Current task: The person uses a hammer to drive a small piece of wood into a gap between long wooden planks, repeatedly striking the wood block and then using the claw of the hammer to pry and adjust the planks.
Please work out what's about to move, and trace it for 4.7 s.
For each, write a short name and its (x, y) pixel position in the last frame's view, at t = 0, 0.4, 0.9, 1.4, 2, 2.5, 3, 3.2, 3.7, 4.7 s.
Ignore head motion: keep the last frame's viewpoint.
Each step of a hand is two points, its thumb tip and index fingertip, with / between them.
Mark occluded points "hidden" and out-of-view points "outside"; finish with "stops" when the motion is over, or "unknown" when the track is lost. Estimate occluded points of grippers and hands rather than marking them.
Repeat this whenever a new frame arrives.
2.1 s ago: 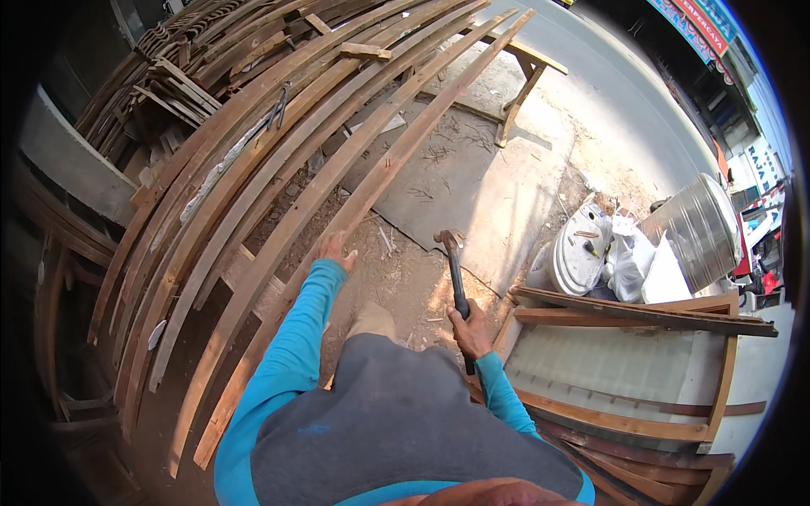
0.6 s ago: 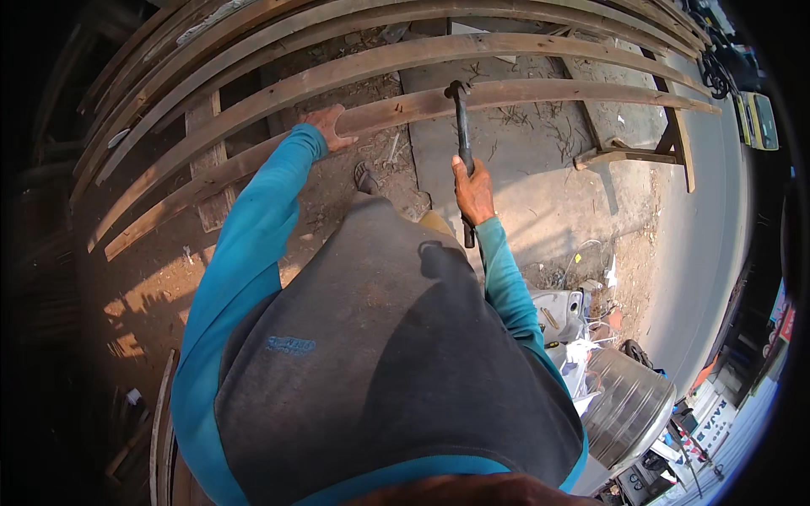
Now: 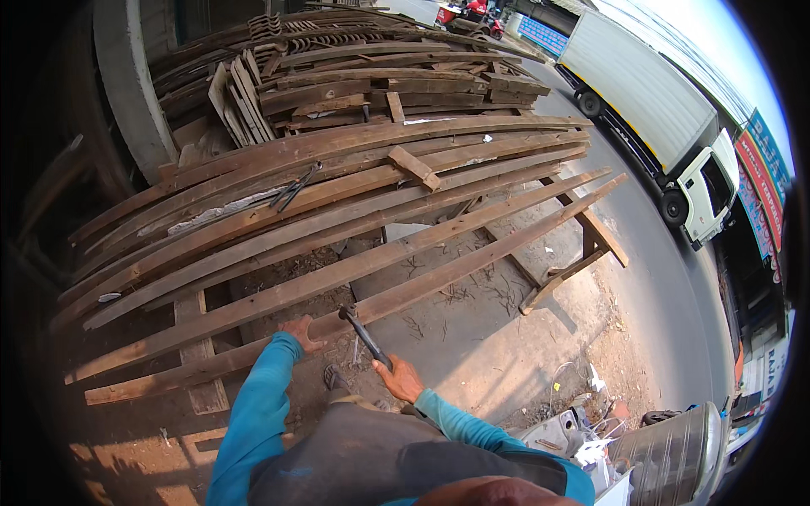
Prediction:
claw hammer with black handle: (371, 344) (382, 344) (384, 346) (396, 333) (390, 336) (393, 349) (384, 328) (385, 312) (406, 272) (402, 274)
long wooden plank: (386, 304) (393, 302) (395, 306) (378, 311) (374, 318) (393, 305) (384, 300) (375, 311) (367, 312) (364, 316)
right hand: (375, 363)/(387, 365) (381, 362)/(393, 361) (386, 367)/(399, 370) (391, 354)/(406, 362) (387, 354)/(399, 359) (391, 365)/(398, 368) (390, 347)/(404, 351) (384, 332)/(395, 335) (390, 310)/(395, 312) (392, 301)/(398, 309)

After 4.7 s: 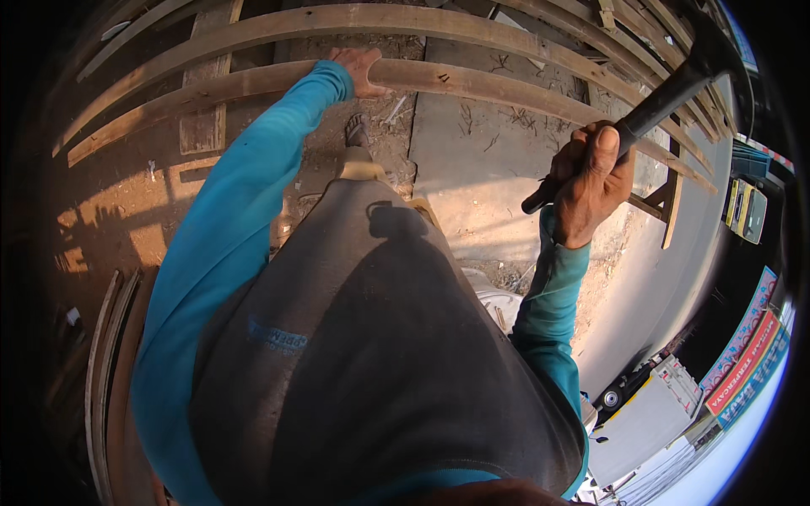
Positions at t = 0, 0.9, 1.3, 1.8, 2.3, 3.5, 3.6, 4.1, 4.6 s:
claw hammer with black handle: (652, 111) (481, 125) (666, 215) (662, 194) (590, 135) (477, 126) (498, 116) (478, 98) (479, 93)
long wooden plank: (462, 82) (491, 76) (472, 72) (470, 80) (463, 83) (465, 83) (466, 70) (495, 67) (479, 63)
left hand: (383, 94)/(373, 58) (392, 75)/(384, 38) (393, 81)/(381, 45) (392, 91)/(380, 55) (390, 91)/(377, 55) (387, 92)/(375, 56) (392, 77)/(378, 41) (398, 64)/(388, 28) (392, 66)/(380, 35)
right hand: (615, 125)/(594, 133) (469, 143)/(473, 158) (613, 174)/(608, 157) (613, 165)/(598, 164) (539, 145)/(536, 149) (450, 138)/(451, 155) (472, 123)/(465, 142) (460, 120)/(456, 138) (467, 118)/(460, 130)

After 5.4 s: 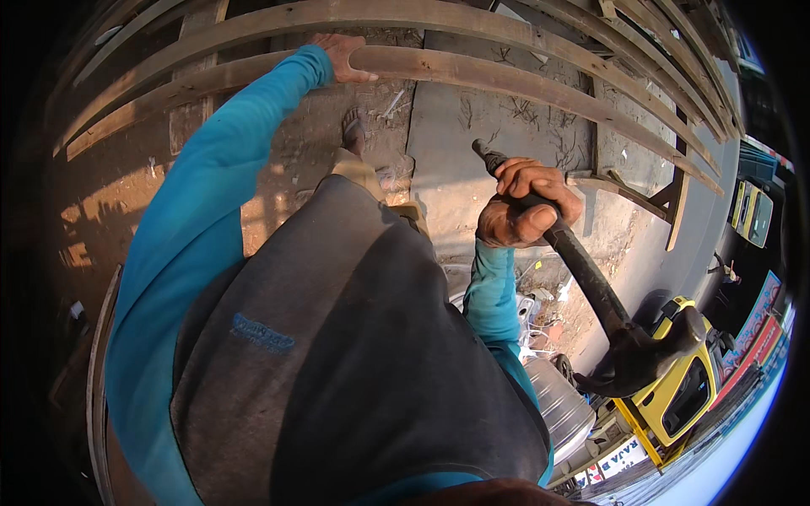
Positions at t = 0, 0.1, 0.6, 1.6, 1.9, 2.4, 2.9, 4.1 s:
claw hammer with black handle: (576, 259) (468, 174) (444, 113) (581, 100) (506, 68) (487, 131) (449, 117) (504, 193)
long wooden plank: (449, 68) (453, 74) (465, 66) (462, 75) (451, 74) (458, 81) (470, 64) (468, 42)
left hand: (368, 77)/(356, 41) (373, 81)/(364, 45) (376, 72)/(365, 36) (382, 84)/(373, 44) (375, 86)/(366, 45) (377, 83)/(371, 42) (376, 70)/(367, 33) (383, 41)/(383, 9)
right hand: (542, 219)/(544, 187) (445, 160)/(455, 158) (438, 131)/(448, 138) (500, 126)/(513, 124) (486, 108)/(494, 121) (472, 142)/(479, 163) (440, 140)/(447, 151) (505, 198)/(500, 190)

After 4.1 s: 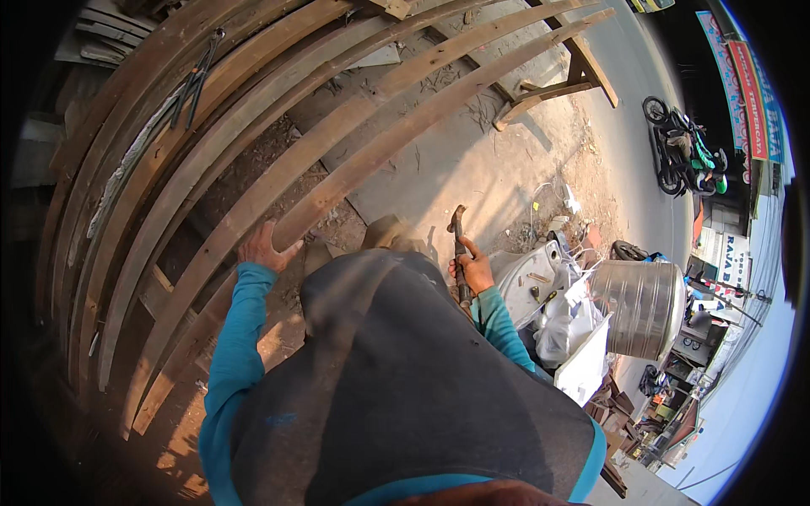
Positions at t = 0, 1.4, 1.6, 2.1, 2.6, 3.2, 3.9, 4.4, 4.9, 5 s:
claw hammer with black handle: (459, 250) (520, 45) (512, 42) (510, 49) (509, 47) (529, 60) (558, 28) (566, 26) (555, 14) (559, 21)
short wooden block: (390, 6) (390, 6) (390, 6) (390, 6) (390, 6) (390, 6) (390, 6) outside (468, 108) (485, 123)
long wooden plank: (342, 181) (345, 183) (344, 188) (339, 196) (345, 191) (351, 179) (441, 101) stops
left hand: (298, 247)/(274, 222) (326, 204)/(298, 188) (316, 209)/(291, 189) (308, 216)/(286, 192) (304, 216)/(287, 195) (310, 217)/(289, 195) (418, 10)/outside outside (521, 114)/(481, 104) (532, 126)/(499, 117)
right hand: (461, 256)/(455, 248) (552, 39)/(545, 40) (549, 25)/(543, 30) (551, 35)/(545, 43) (541, 21)/(539, 31) (578, 53)/(570, 56) (574, 2)/(573, 11) outside (562, 16)/(552, 25) (562, 20)/(554, 27)

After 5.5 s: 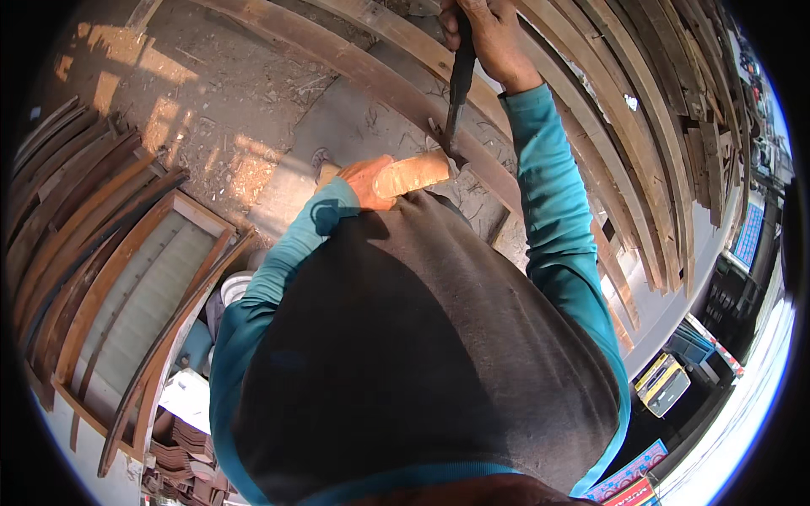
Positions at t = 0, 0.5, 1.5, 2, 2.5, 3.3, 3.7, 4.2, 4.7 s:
claw hammer with black handle: (461, 78) (447, 125) (525, 222) (538, 249) (543, 264) (553, 303) (512, 245) (350, 252) (219, 36)
short wooden block: (411, 175) (468, 157) (466, 150) (472, 155) (474, 153) (447, 163) (451, 175) (315, 157) (237, 90)
left hand: (392, 202)/(393, 172) (467, 198)/(450, 177) (475, 200)/(456, 178) (480, 208)/(464, 188) (486, 210)/(466, 192) (457, 206)/(460, 200) (459, 228)/(430, 198) (307, 219)/(276, 202) (207, 116)/(196, 119)
right hand: outside/(449, 18) (349, 35)/(362, 35) (501, 208)/(525, 209) (537, 233)/(552, 233) (562, 276)/(568, 267) (592, 327)/(582, 309) (498, 248)/(511, 250) (319, 216)/(352, 206) outside

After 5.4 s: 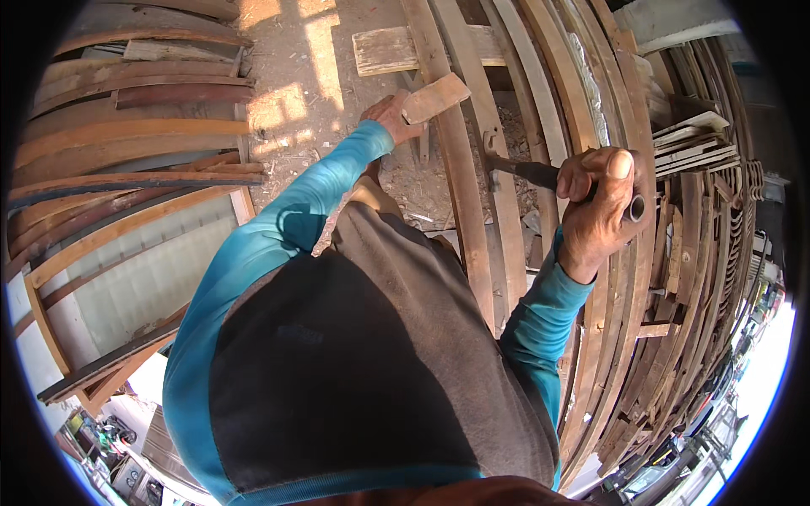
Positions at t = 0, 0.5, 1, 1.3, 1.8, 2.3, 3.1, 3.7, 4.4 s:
claw hammer with black handle: (542, 175) outside outside outside outside (536, 33) (555, 158) outside outside
short wooden block: (434, 99) (413, 45) (417, 45) (426, 58) (432, 67) (454, 58) (535, 187) (426, 27) (417, 25)
left hand: (422, 128)/(409, 98) (395, 64)/(395, 42) (405, 59)/(398, 44) (409, 78)/(404, 57) (421, 84)/(413, 58) (435, 76)/(443, 39) (504, 190)/(518, 171) (416, 43)/(406, 27) (404, 37)/(400, 27)
right hand: (622, 149)/(594, 163) outside outside outside outside (546, 49)/(537, 58) (526, 125)/(529, 154) outside outside

